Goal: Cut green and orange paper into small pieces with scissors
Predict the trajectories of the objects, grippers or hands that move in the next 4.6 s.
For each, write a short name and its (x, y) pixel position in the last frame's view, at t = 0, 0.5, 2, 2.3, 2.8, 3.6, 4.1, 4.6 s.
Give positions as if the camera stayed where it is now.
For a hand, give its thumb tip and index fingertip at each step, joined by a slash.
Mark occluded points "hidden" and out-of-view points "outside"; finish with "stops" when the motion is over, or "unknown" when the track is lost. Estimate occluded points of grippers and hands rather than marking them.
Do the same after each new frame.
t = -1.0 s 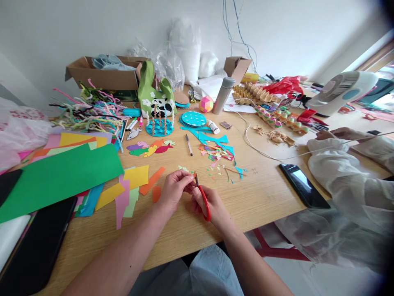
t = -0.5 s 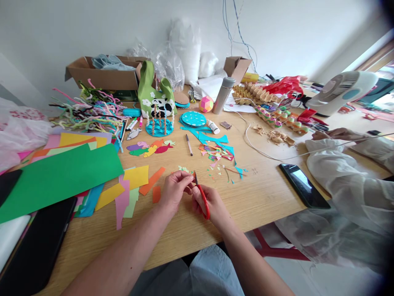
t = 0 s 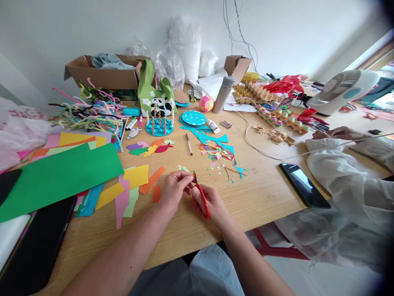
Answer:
red-handled scissors: (202, 195) (202, 195) (205, 194) (212, 194) (206, 197) (223, 189) (210, 201) (205, 199)
right hand: (189, 189)/(193, 201) (189, 189)/(194, 201) (195, 186)/(197, 200) (210, 179)/(204, 198) (198, 187)/(199, 208) (224, 175)/(218, 193) (197, 197)/(203, 210) (192, 195)/(201, 207)

